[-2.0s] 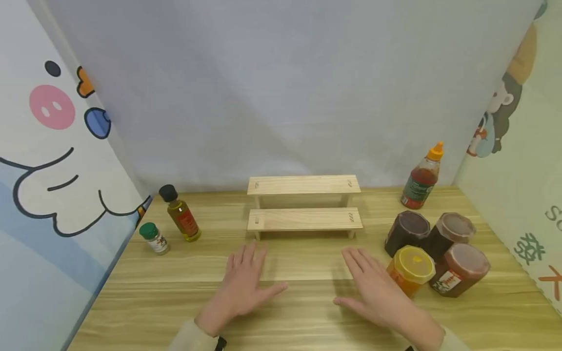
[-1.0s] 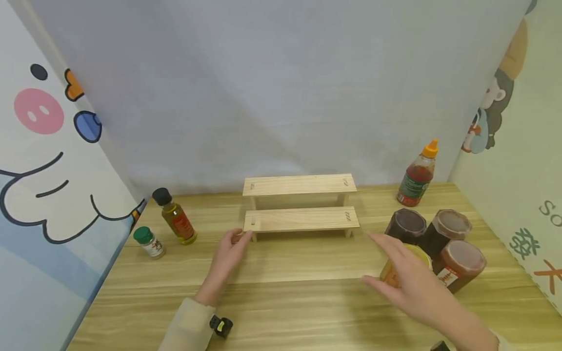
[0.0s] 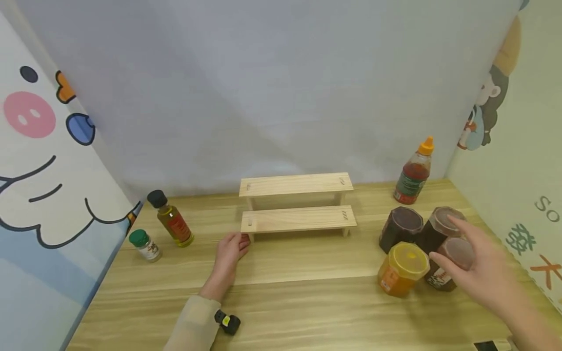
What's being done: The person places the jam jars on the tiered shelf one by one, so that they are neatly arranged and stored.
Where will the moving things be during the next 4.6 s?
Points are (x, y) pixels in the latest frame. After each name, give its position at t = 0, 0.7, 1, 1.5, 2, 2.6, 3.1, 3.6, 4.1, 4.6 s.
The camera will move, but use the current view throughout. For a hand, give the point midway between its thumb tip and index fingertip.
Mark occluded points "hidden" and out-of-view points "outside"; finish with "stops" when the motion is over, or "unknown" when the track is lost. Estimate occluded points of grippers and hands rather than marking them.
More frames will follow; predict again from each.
red jam jar: (450, 263) (450, 263) (450, 263) (450, 263) (450, 262) (455, 259) (465, 240) (436, 199) (372, 175) (337, 167)
right hand: (425, 231) (445, 243) (444, 253) (435, 259) (436, 260) (440, 257) (455, 237) (429, 203) (369, 181) (333, 171)

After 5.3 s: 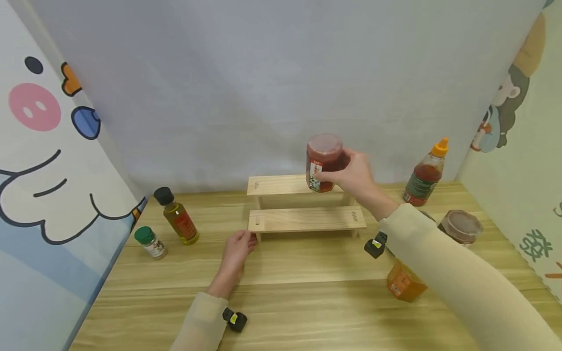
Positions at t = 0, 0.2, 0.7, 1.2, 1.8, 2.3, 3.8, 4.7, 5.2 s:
red jam jar: (323, 163) (312, 163) (290, 166) (278, 167) (273, 167) stops
right hand: (314, 166) (304, 166) (283, 169) (273, 168) (268, 168) (272, 172) (373, 194) (436, 211) (450, 221)

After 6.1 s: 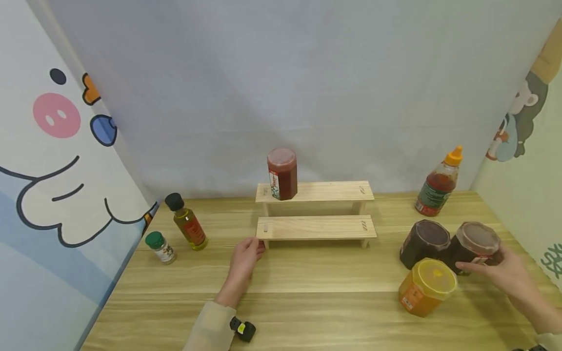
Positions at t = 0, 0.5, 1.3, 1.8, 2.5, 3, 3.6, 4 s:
dark jam jar with brownish lid: (471, 248) (471, 247) (474, 242) (488, 222) (471, 183) (434, 172) (386, 170) (367, 169)
right hand: (449, 249) (448, 252) (454, 246) (465, 222) (447, 190) (418, 178) (373, 175) (356, 173)

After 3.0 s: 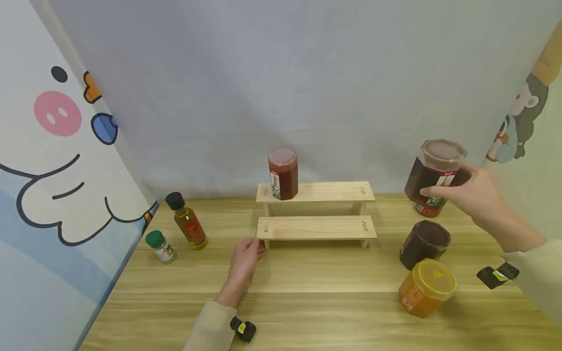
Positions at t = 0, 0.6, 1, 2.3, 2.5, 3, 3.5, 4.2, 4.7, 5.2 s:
dark jam jar with brownish lid: (435, 173) (386, 171) (368, 169) (341, 173) stops
right hand: (418, 179) (374, 176) (357, 174) (333, 178) (333, 179) (333, 178) (341, 177) (382, 188) (405, 207) (417, 219)

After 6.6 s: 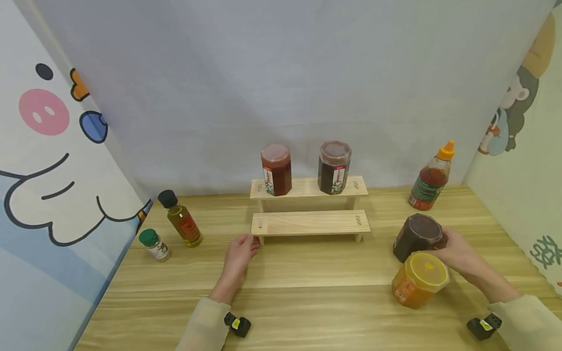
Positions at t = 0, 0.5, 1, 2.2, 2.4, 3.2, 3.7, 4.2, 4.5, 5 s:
dark purple jam jar: (417, 238) hidden hidden (427, 216) (422, 211) (349, 206) (320, 206) (296, 209) (288, 211) (283, 210)

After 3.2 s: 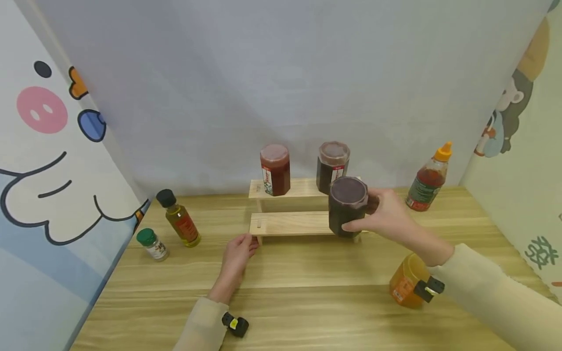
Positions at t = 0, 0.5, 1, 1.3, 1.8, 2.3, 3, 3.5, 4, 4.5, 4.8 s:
dark purple jam jar: (348, 206) (319, 206) (295, 209) (287, 211) (282, 210) stops
right hand: (338, 210) (313, 208) (290, 211) (281, 212) (276, 210) (277, 209) (289, 219) (304, 228) (326, 234) (354, 237) (367, 244)

